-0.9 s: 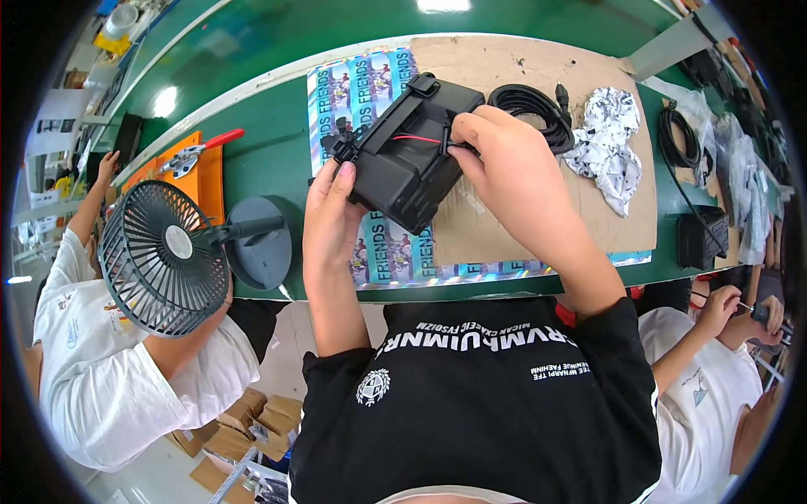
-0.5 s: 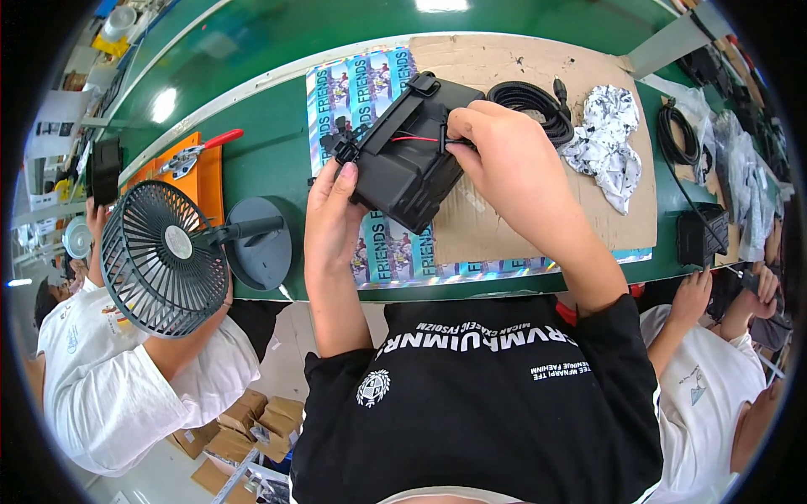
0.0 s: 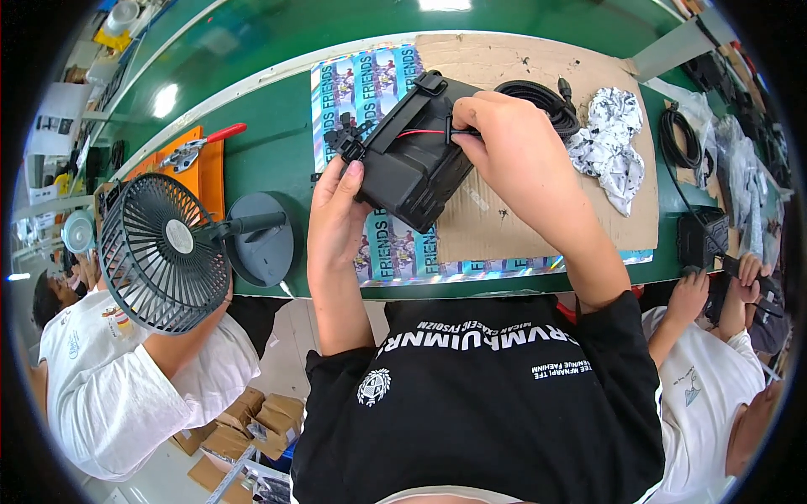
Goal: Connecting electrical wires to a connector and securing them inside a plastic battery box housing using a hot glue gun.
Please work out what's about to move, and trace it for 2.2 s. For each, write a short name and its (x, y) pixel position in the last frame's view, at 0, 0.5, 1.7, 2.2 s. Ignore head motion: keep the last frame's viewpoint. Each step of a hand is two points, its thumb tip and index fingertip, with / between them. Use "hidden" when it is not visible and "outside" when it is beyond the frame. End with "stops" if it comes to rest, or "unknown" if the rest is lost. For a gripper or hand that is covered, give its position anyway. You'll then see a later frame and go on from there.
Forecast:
black plastic battery box: (415, 151) (415, 154) (434, 161) (443, 159)
coiled black cable with connector and wire ends: (537, 98) (536, 100) (552, 122) (548, 124)
left hand: (350, 163)/(365, 148) (355, 169)/(369, 149) (393, 185)/(396, 166) (438, 212)/(409, 154)
right hand: (465, 138)/(468, 130) (465, 133)/(470, 127) (470, 159)/(476, 151) (448, 177)/(455, 171)

